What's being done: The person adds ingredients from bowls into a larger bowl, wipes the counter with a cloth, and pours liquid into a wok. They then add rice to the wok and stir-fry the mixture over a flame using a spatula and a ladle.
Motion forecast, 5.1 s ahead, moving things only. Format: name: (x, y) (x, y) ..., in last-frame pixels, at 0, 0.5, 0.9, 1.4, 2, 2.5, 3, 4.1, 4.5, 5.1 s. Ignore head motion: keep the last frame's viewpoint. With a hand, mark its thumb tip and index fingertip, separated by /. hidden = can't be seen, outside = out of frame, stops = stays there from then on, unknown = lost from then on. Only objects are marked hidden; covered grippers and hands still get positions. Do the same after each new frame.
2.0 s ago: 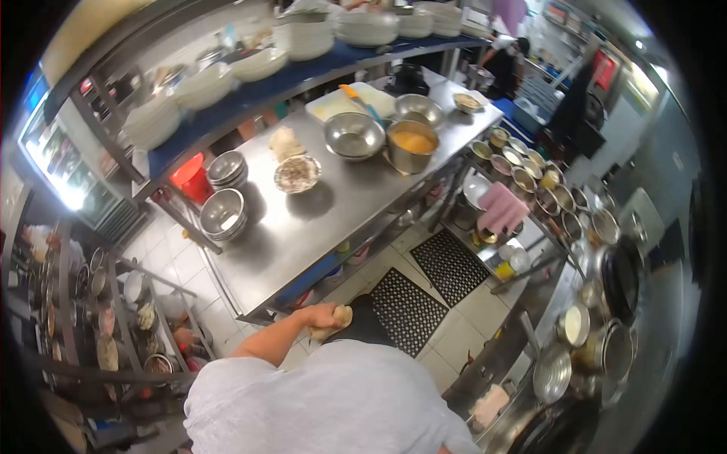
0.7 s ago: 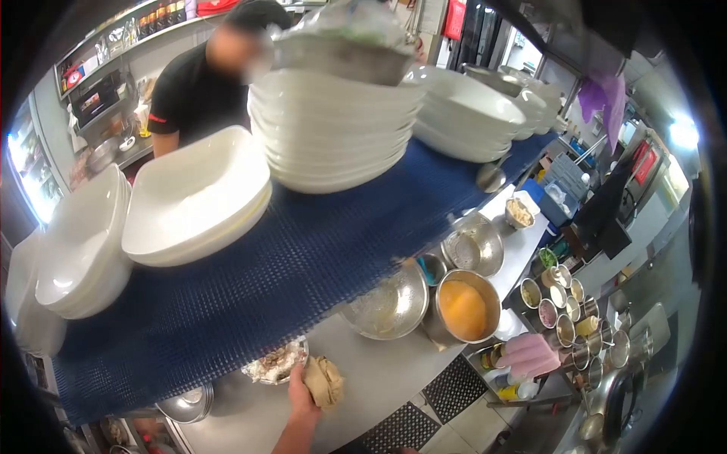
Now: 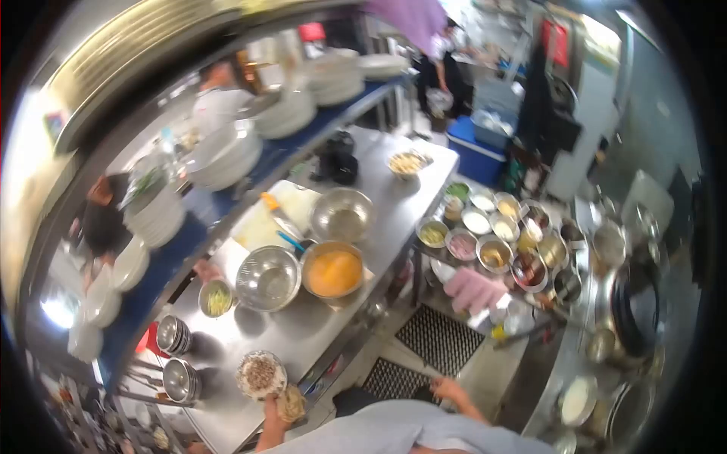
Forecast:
tan cloth: (291, 404) (375, 378) (418, 294) (424, 286) (441, 279) (442, 279) (432, 281) (454, 268) stops
metal bowl of rice and diced meat: (261, 375) (374, 332) (438, 247) (440, 242) (456, 238) (456, 236) (444, 237) (472, 229) stops
small metal spoon: hidden hidden (521, 210) (505, 193) (488, 195) (498, 182) (484, 211) (517, 200) stops
left hand: (276, 392)/(290, 387) (370, 358)/(378, 361) (424, 266)/(424, 277) (429, 260)/(428, 271) (449, 253)/(446, 266) (447, 251)/(447, 262) (438, 251)/(438, 264) (462, 241)/(463, 251) stops
right hand: (429, 388)/(431, 381) (468, 321)/(465, 316) (521, 203)/(531, 204) (512, 193)/(510, 194) (495, 189)/(493, 194) (512, 174)/(508, 180) (493, 207)/(490, 210) (524, 194)/(522, 199) (520, 199)/(518, 203) (527, 196)/(524, 200)

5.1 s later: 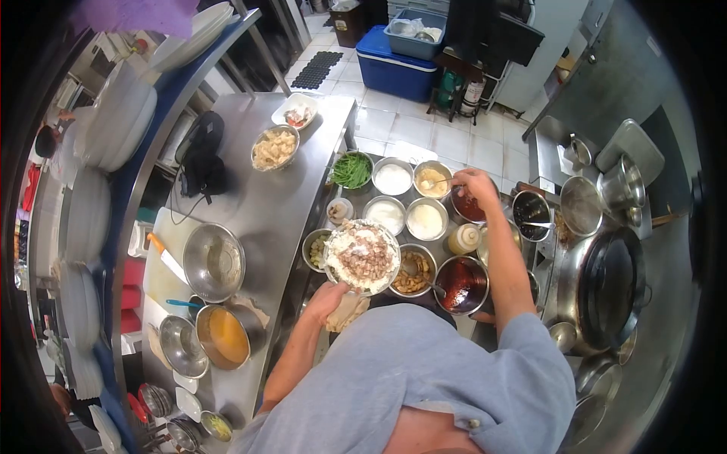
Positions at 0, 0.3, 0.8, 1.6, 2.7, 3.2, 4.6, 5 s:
tan cloth: (348, 312) (375, 287) (348, 372) (254, 407) (230, 453) stops
metal bowl of rice and diced meat: (361, 258) (392, 232) (312, 328) (219, 396) stops
small metal spoon: (441, 182) (448, 178) (455, 197) (287, 385) (273, 428) (319, 429) outside hidden
left hand: (349, 288)/(358, 290) (375, 263)/(383, 266) (325, 360)/(331, 352) (235, 410)/(240, 402) (259, 433)/(258, 425) (311, 412)/(311, 410) outside unknown
right hand: (461, 175)/(457, 175) (473, 172)/(469, 174) (471, 189)/(467, 185) (310, 397)/(311, 399) (293, 441)/(297, 439) (336, 442)/(343, 439) outside outside

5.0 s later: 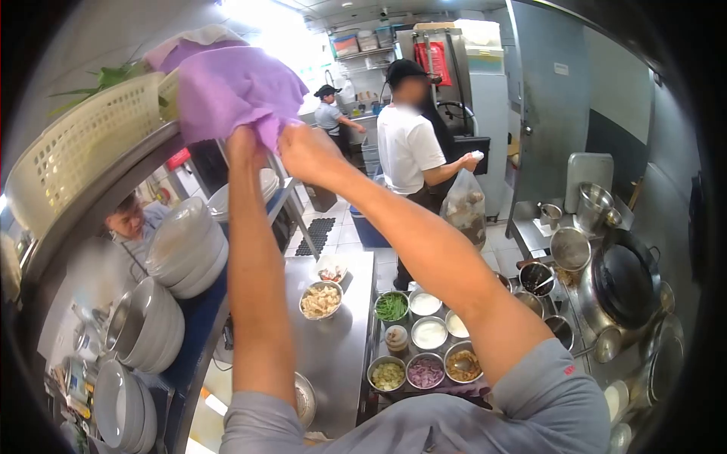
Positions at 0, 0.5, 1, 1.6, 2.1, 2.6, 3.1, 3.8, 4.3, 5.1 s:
left hand: (251, 103)/(251, 92) (255, 105)/(253, 99) (251, 98)/(255, 91) (256, 131)/(269, 117) (263, 105)/(272, 101) (265, 100)/(274, 100) (256, 102)/(256, 102) (399, 436)/(393, 429) outside outside
right hand: (278, 141)/(285, 147) (273, 139)/(276, 148) (281, 143)/(281, 145) (321, 131)/(323, 140) (294, 142)/(295, 149) (291, 144)/(298, 149) (363, 176)/(367, 170) (451, 286)/(449, 286) (445, 313)/(437, 299) outside

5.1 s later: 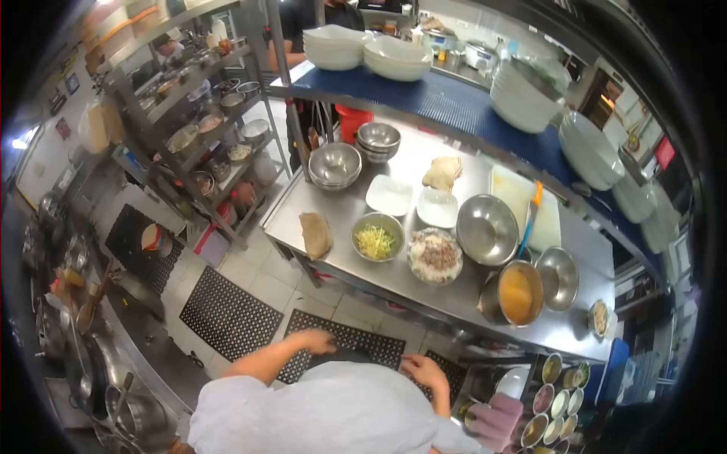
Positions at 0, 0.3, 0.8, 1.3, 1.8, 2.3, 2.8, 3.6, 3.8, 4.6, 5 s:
tan cloth: (315, 235) (315, 235) (316, 237) (282, 283) (263, 307) (280, 303) (294, 300) (260, 293) (263, 296) (250, 283) (258, 287)
left hand: (333, 351)/(328, 345) (290, 314)/(279, 304) (323, 233)/(318, 221) (290, 264)/(309, 292) (261, 312)/(272, 319) (290, 315)/(295, 321) (283, 301)/(288, 307) (256, 302)/(263, 303) (256, 303)/(267, 301) (248, 295)/(255, 293) (259, 299)/(265, 298)
right hand: (405, 364)/(404, 359) (419, 356)/(420, 352) (387, 432)/(387, 431) (315, 396)/(317, 395) (304, 431)/(300, 430) (231, 375)/(228, 376) (232, 398)/(232, 399) (305, 389)/(310, 389) (298, 389)/(305, 388) (305, 382)/(309, 379) (291, 390)/(291, 388)

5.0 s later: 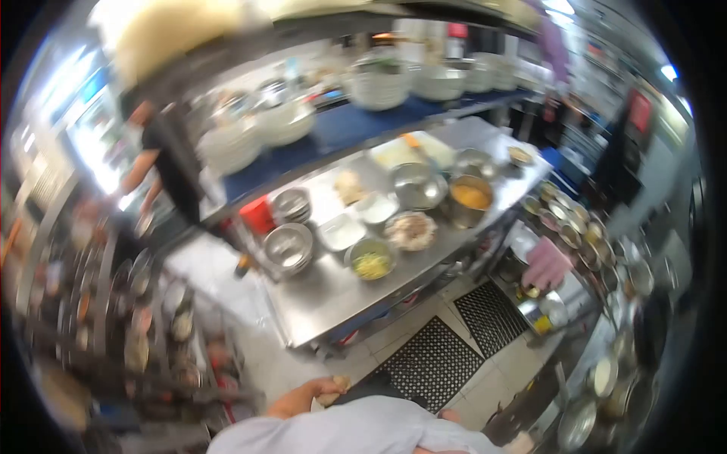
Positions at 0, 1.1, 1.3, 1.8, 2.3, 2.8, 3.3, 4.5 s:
tan cloth: (332, 390) (335, 378) (332, 380) (344, 384) (343, 376) (446, 407) (461, 417) (472, 372)
left hand: (345, 395)/(345, 391) (337, 389)/(340, 379) (333, 389)/(337, 380) (339, 389)/(342, 383) (347, 383)/(353, 380) (452, 412)/(441, 416) (461, 420)/(452, 418) (468, 392)/(468, 391)
right hand: (442, 408)/(440, 409) (437, 385)/(438, 385) (423, 375)/(428, 374) (407, 389)/(410, 391) (426, 407)/(426, 417) (484, 429)/(488, 427) unknown

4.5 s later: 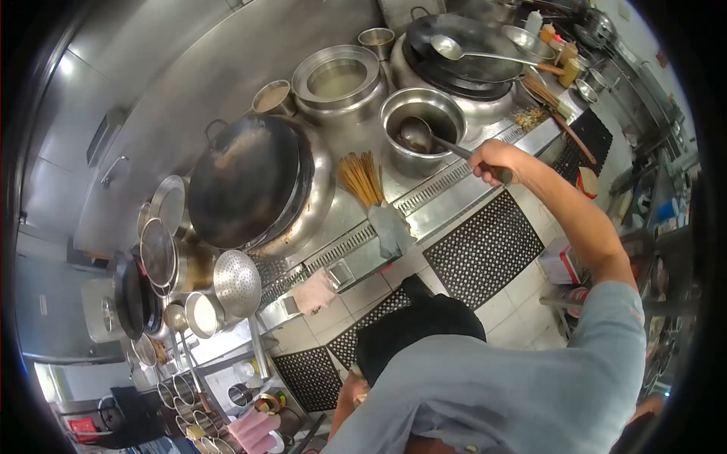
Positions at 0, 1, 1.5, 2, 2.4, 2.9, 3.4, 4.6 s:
tan cloth: (361, 396) (314, 386) (320, 392) (328, 399) (357, 409) (354, 408) (346, 432) outside
long-handled metal ladle: (448, 146) (428, 196) (268, 269) (265, 236) (284, 208) (436, 195) (296, 202) outside
left hand: (367, 375)/(364, 371) (327, 394)/(326, 389) (341, 405)/(338, 398) (326, 397)/(326, 390) (362, 403)/(366, 400) (358, 405)/(362, 401) (344, 428)/(351, 425) outside
right hand: (473, 161)/(476, 168) (453, 226)/(450, 230) (306, 299)/(290, 292) (278, 262)/(275, 260) (331, 235)/(309, 233) (472, 239)/(469, 222) (336, 270)/(342, 234) outside

